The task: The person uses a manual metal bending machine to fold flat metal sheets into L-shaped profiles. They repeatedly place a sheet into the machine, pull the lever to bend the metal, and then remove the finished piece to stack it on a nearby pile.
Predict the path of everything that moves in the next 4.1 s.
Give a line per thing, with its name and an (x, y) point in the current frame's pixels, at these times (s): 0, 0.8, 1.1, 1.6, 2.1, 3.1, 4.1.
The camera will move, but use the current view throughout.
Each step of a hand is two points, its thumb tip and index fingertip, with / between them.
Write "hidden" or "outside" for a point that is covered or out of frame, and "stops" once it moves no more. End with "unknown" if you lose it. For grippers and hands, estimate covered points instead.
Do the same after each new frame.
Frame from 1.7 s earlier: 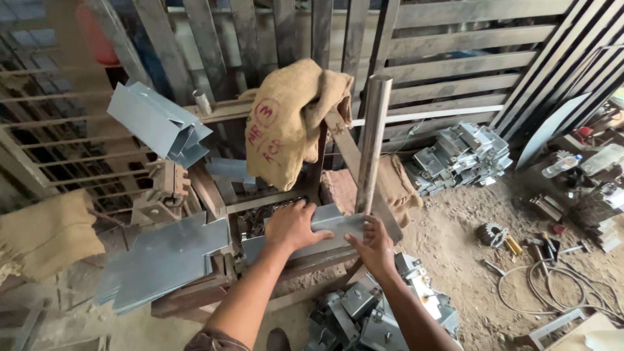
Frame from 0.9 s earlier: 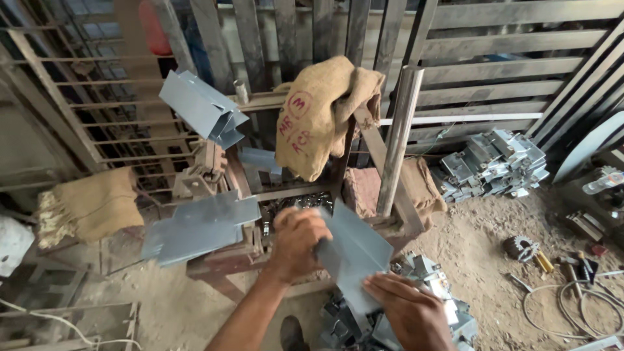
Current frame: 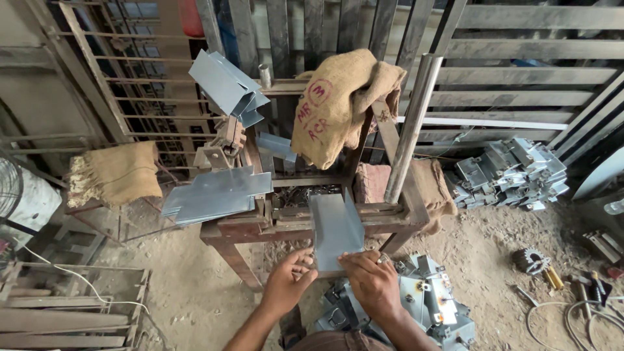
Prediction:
bent sheet-metal channel: (335, 229) (354, 238) (358, 295) (382, 299) (330, 229) (218, 76) (216, 76)
left hand: (315, 274)/(310, 250) (322, 283)/(300, 238) (333, 299)/(329, 252) (356, 290)/(362, 287) (337, 242)/(350, 238) (213, 227)/(206, 215) (221, 230)/(212, 222)
right hand: (352, 272)/(341, 259) (369, 271)/(359, 261) (391, 298)/(383, 294) (417, 275)/(385, 261) (414, 241)/(360, 227) (262, 94)/(253, 73) (247, 96)/(255, 78)

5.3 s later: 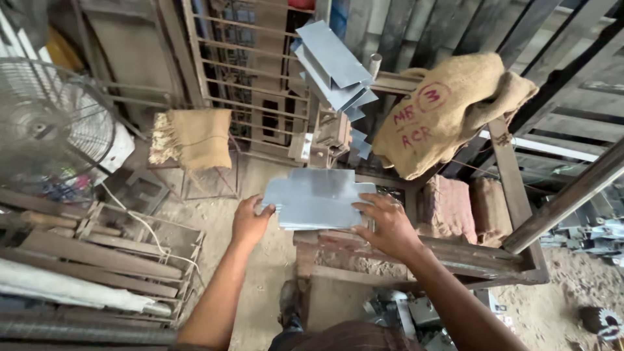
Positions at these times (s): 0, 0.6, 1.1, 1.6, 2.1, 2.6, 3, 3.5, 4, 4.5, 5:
notched metal sheet: (318, 198) (318, 198) (318, 198) (322, 198) (325, 197) (319, 174) (330, 177) (467, 289) (441, 317) (434, 305) (431, 294)
left hand: (273, 207)/(261, 196) (275, 201)/(272, 193) (269, 205)/(268, 199) (292, 221)/(288, 219) (294, 224)/(294, 217) (308, 176)/(319, 167) (319, 181)/(328, 180) (460, 337)/(477, 312) (379, 309)/(380, 303) (393, 295)/(389, 290) (392, 284)/(389, 289)
right hand: (355, 231)/(355, 206) (350, 225)/(344, 202) (353, 217)/(347, 195) (361, 231)/(364, 212) (363, 245)/(366, 228) (361, 247)/(365, 227) (384, 261)/(389, 235) (474, 323)/(455, 319) (479, 332)/(463, 324) (472, 318)/(455, 312) (476, 304)/(459, 301)

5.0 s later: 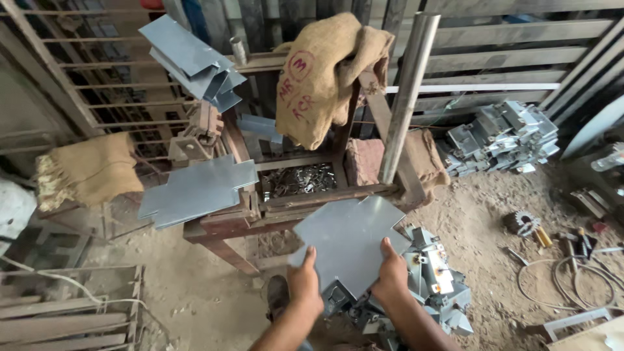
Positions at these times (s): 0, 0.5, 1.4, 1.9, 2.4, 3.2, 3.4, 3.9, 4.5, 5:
notched metal sheet: (349, 244) (339, 233) (331, 229) (329, 229) (328, 230) (332, 228) (330, 227) (332, 228) stops
steel pipe lever of the bending machine: (408, 98) (408, 98) (408, 98) (408, 98) (408, 98) (408, 98) (408, 98) (408, 98) (408, 98) (455, 165)
left hand: (313, 246)/(317, 253) (301, 225)/(300, 227) (294, 226)/(292, 224) (291, 224)/(291, 222) (290, 225)/(289, 222) (292, 224)/(292, 223) (292, 223)/(292, 222) (293, 223)/(293, 221) (293, 223)/(292, 223) (297, 219)/(289, 225)
right hand: (387, 239)/(376, 243) (363, 246)/(349, 250) (375, 213)/(376, 217) (366, 214)/(370, 215) (365, 213)/(369, 216) (367, 213)/(370, 214) (367, 213)/(372, 214) (369, 213)/(370, 214) (370, 217)/(387, 222) (524, 107)/(490, 136)

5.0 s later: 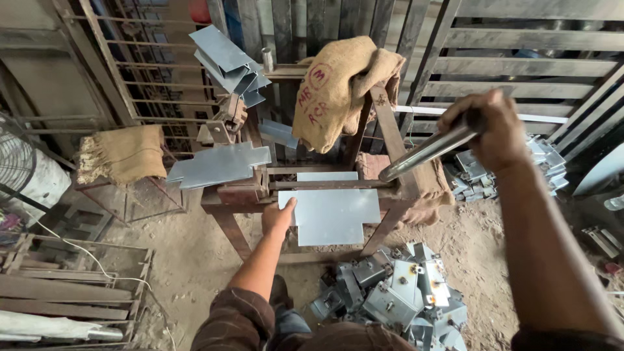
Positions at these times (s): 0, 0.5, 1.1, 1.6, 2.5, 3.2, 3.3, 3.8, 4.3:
notched metal sheet: (329, 208) (324, 205) (328, 208) (327, 210) (327, 206) (322, 169) (330, 172) (340, 180) (346, 207)
steel pipe lever of the bending machine: (432, 148) (439, 186) (413, 210) (400, 239) (399, 242) (398, 99) stops
left hand: (295, 200)/(288, 206) (310, 229)/(297, 210) (339, 240)/(350, 211) (337, 235)/(348, 208) (337, 234)/(346, 207) (347, 178)/(339, 166) (345, 170)/(336, 161) (343, 173)/(337, 157) (330, 193)/(334, 180)
right hand: (482, 92)/(455, 117) (483, 172)/(462, 187) (410, 258)/(403, 237) (400, 306)/(398, 276) (397, 300)/(419, 284) (415, 193)/(416, 186) (380, 189)/(393, 176) (363, 190)/(373, 187) (363, 232)/(370, 230)

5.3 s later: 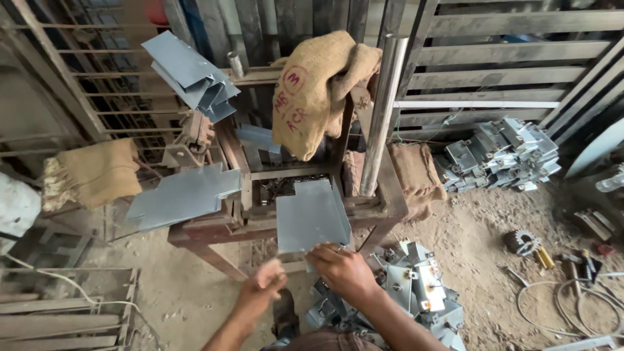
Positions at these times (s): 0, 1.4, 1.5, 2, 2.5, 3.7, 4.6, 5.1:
notched metal sheet: (312, 220) (341, 259) (339, 279) (326, 262) (329, 258) (333, 256) (329, 249) (329, 241)
left hand: (284, 271)/(275, 252) (287, 275)/(295, 276) (283, 283)/(286, 287) (277, 269)/(289, 268) (285, 264)/(290, 264) (292, 262)/(300, 266) (284, 247)/(290, 256) (286, 238)/(294, 244)
right hand: (321, 267)/(310, 255) (433, 257)/(385, 244) (418, 254)/(383, 244) (379, 238)/(366, 237) (382, 232)/(368, 230) (383, 227)/(374, 226) (384, 232)/(375, 228) (383, 227)/(375, 225)

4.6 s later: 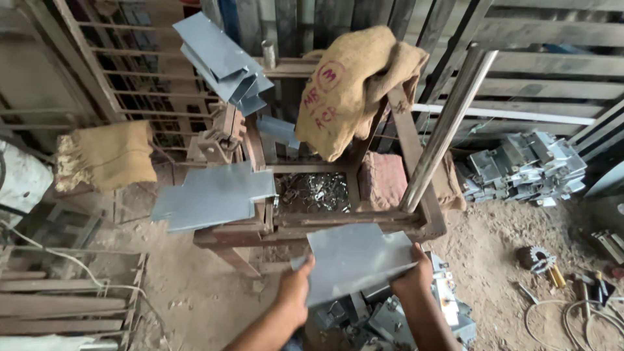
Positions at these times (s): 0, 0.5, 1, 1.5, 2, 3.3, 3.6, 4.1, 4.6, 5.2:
notched metal sheet: (357, 261) (356, 252) (350, 247) (349, 244) (348, 242) (346, 241) stops
left hand: (311, 257)/(315, 266) (313, 248)/(319, 252) (311, 242)/(310, 245) (306, 242)/(306, 239) (306, 241)/(307, 238) (303, 239)/(303, 236) stops
right hand: (416, 246)/(406, 241) (415, 240)/(405, 237) (406, 245)/(395, 246) (393, 245)/(386, 242) (402, 243)/(394, 244) (390, 234)/(387, 239) (390, 234)/(388, 241) (391, 236)/(388, 237) (390, 237)/(387, 240) (489, 205)/(476, 210)

